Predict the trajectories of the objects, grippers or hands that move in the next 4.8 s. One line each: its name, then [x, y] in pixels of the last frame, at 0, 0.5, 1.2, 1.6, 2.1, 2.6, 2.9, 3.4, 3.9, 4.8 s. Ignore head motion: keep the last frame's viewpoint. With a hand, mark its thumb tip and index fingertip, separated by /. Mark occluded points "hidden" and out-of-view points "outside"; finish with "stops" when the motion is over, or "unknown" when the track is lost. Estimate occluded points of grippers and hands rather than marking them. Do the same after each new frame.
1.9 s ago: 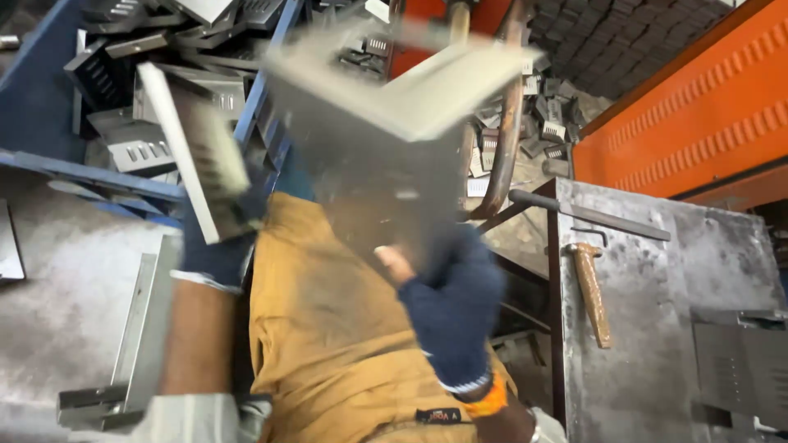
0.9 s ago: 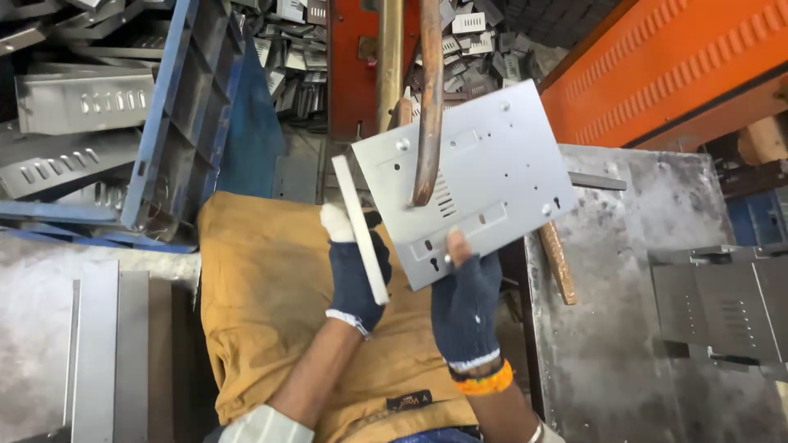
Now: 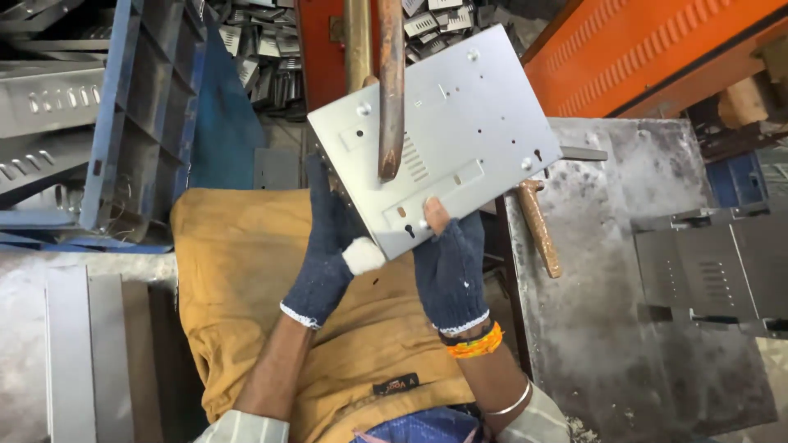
bent sheet-metal chassis: [433, 141] [417, 78] [423, 74] [427, 82] [414, 80] [429, 78] [423, 82] [418, 81] [419, 79] [426, 80]
small louvered metal plate: [345, 191] [330, 124] [337, 116] [338, 122] [322, 116] [335, 111] [326, 116] [321, 120] [321, 117] [329, 122]
left hand: [377, 233]/[318, 153] [389, 210]/[301, 105] [395, 203]/[306, 97] [346, 151]/[337, 106] [378, 159]/[308, 95] [377, 159]/[316, 90] [375, 168]/[315, 96] [372, 148]/[310, 99] [359, 137]/[320, 99] [367, 149]/[324, 110]
right hand: [434, 201]/[438, 168] [413, 158]/[412, 135] [424, 129]/[424, 115] [424, 141]/[425, 132] [415, 146]/[413, 125] [424, 140]/[416, 133] [421, 136]/[426, 121] [420, 136]/[415, 124] [419, 133]/[414, 127] [425, 153]/[417, 130]

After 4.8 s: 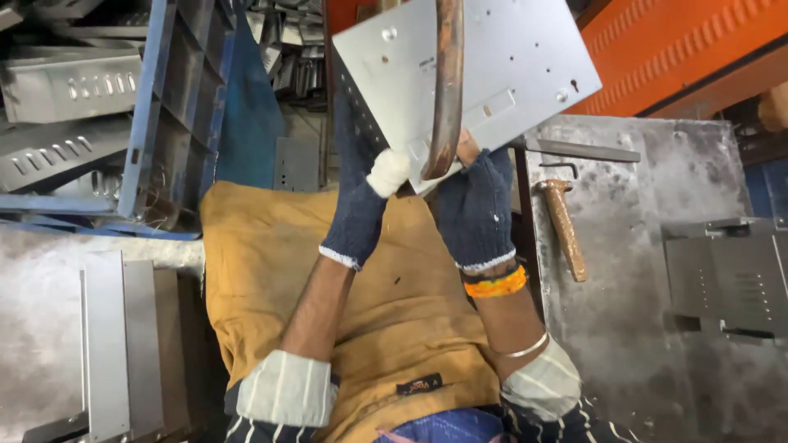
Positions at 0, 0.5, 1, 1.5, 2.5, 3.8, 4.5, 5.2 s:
bent sheet-metal chassis: [465, 76] [453, 118] [482, 97] [473, 89] [466, 82] [453, 197] [518, 147] [518, 137]
small louvered metal plate: [363, 117] [408, 204] [446, 199] [454, 202] hidden [397, 167] [395, 161] [396, 149]
left hand: [397, 145]/[356, 104] [346, 156]/[351, 106] [384, 165]/[397, 140] [383, 183]/[392, 161] [428, 205]/[385, 138] [380, 160]/[348, 123] [419, 202]/[382, 98] [412, 167]/[389, 88]
right hand: [463, 153]/[455, 128] [500, 157]/[479, 124] [516, 132]/[508, 104] [507, 127]/[504, 96] [516, 113]/[506, 81] [483, 157]/[497, 145] [455, 133]/[486, 165] [456, 126]/[476, 154]

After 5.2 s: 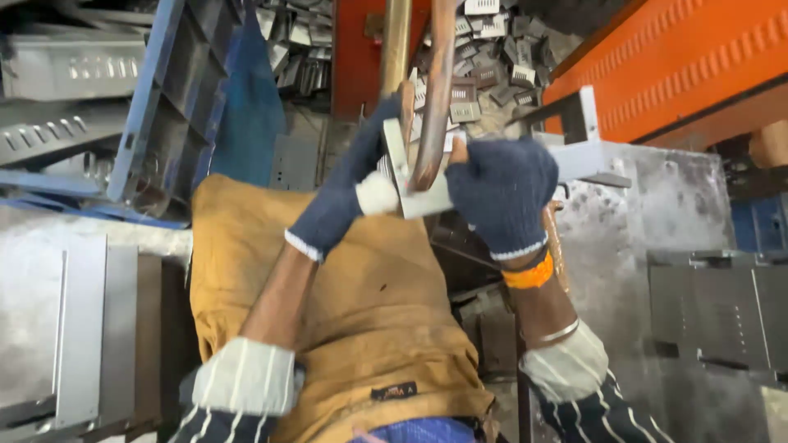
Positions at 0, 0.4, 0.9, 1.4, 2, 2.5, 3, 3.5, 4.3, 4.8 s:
bent sheet-metal chassis: [511, 160] [527, 225] [392, 357] [418, 271] [366, 142] [347, 125] [343, 129] [385, 99] [652, 266] [695, 249]
small louvered metal plate: hidden [373, 231] [388, 344] [514, 337] [523, 170] [493, 159] [492, 158] [636, 256] [705, 303] [616, 237]
left hand: [406, 181]/[389, 102] [369, 125]/[381, 93] [278, 269]/[297, 245] [294, 216]/[287, 240] [381, 155]/[349, 149] [376, 157]/[353, 144] [381, 162]/[355, 152] [392, 130]/[359, 129] [603, 333]/[622, 288] [506, 286]/[520, 257]
right hand: [451, 145]/[469, 173] [445, 141]/[468, 170] [451, 245]/[437, 252] [496, 245]/[485, 221] [419, 209]/[442, 132] [418, 204]/[442, 139] [413, 207]/[432, 146] [448, 154]/[441, 117] [709, 254]/[664, 283] [582, 222]/[596, 217]

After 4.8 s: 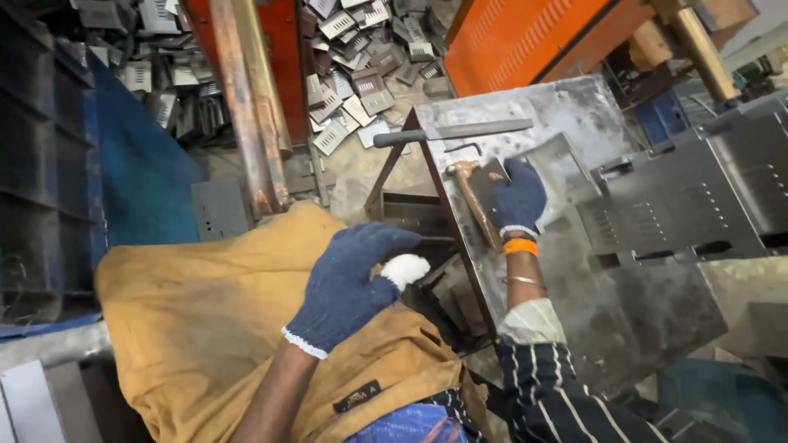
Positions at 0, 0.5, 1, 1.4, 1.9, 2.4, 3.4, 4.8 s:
bent sheet-metal chassis: [548, 182] [562, 203] [575, 201] [576, 212] [536, 248] stops
small louvered metal plate: [489, 191] [501, 196] [512, 197] [510, 216] [457, 249] stops
bent sheet-metal chassis: [27, 404] [27, 404] [27, 404] [27, 404] [27, 404] outside outside hidden
small louvered metal plate: outside outside outside outside outside outside outside [44, 263]
left hand: [409, 271]/[413, 238] [398, 267]/[392, 244] [394, 277]/[390, 256] [380, 274]/[380, 251] [282, 269]/[276, 251] outside outside outside/[29, 254]
right hand: [495, 174]/[506, 165] [508, 183]/[517, 176] [523, 181]/[532, 170] [523, 188]/[532, 176] [372, 208]/[370, 200] [96, 406]/[83, 400] [144, 297]/[169, 254] [238, 177]/[265, 112]

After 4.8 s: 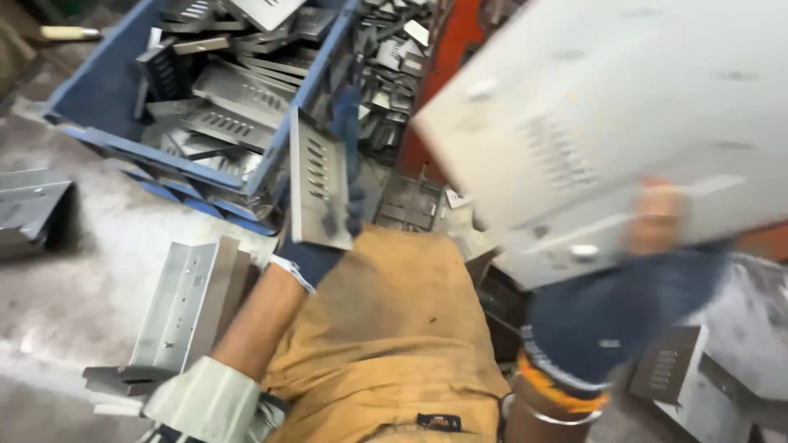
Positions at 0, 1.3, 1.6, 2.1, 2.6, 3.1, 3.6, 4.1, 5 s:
bent sheet-metal chassis: [616, 135] [528, 221] [531, 221] [538, 194] [560, 159] [556, 159] [560, 159] [558, 164] [564, 168]
small louvered metal plate: [320, 178] [428, 257] [428, 236] [434, 224] [458, 177] [458, 175] [464, 173] [461, 171] [463, 179]
left hand: [309, 171]/[335, 170] [400, 228]/[433, 240] [407, 209]/[441, 217] [435, 240]/[451, 206] [489, 273]/[438, 163] [491, 266]/[443, 165] [495, 256]/[447, 163] [493, 266]/[442, 165] [488, 254]/[447, 167]
right hand: [633, 211]/[666, 181] [509, 278]/[519, 252] [506, 276]/[521, 252] [524, 252]/[526, 228] [542, 210]/[540, 192] [540, 210]/[537, 196] [545, 208]/[538, 194] [544, 208]/[542, 195] [544, 215]/[548, 196]

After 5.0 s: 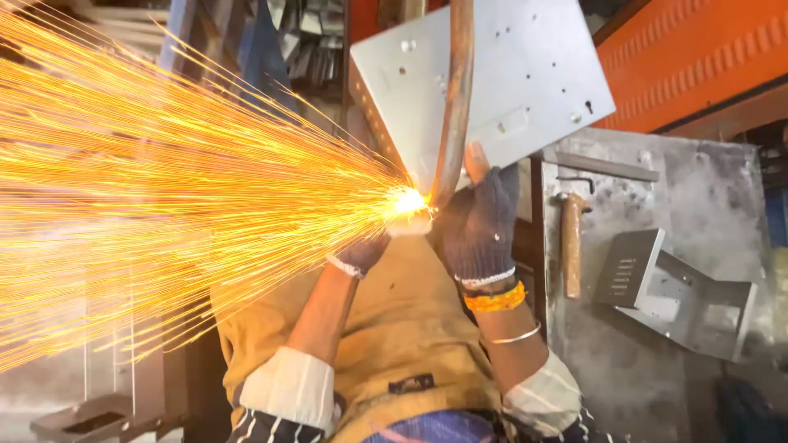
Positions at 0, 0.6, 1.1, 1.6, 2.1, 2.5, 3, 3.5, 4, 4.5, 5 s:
bent sheet-metal chassis: [480, 89] [472, 126] [501, 107] [499, 100] [499, 93] [490, 87] [479, 84] [444, 82] [435, 80] [462, 205] [537, 150]
small louvered metal plate: [376, 123] [426, 222] [462, 213] [468, 214] [474, 213] hidden hidden hidden hidden [411, 167] [406, 158]
left hand: [429, 202]/[360, 109] [367, 179]/[366, 130] [395, 178]/[409, 157] [400, 181]/[412, 164] [402, 195]/[411, 167] [412, 216]/[415, 171] [392, 202]/[379, 157] [346, 189]/[344, 167] [358, 190]/[354, 166] [397, 172]/[370, 129] [423, 198]/[394, 102]
right hand: [476, 147]/[480, 120] [515, 177]/[498, 145] [536, 154]/[530, 118] [525, 151]/[533, 105] [541, 139]/[532, 97] [540, 122]/[527, 84] [524, 134]/[517, 84] [494, 131]/[499, 80] [497, 120]/[492, 80] [492, 163]/[504, 156] [463, 134]/[488, 165]

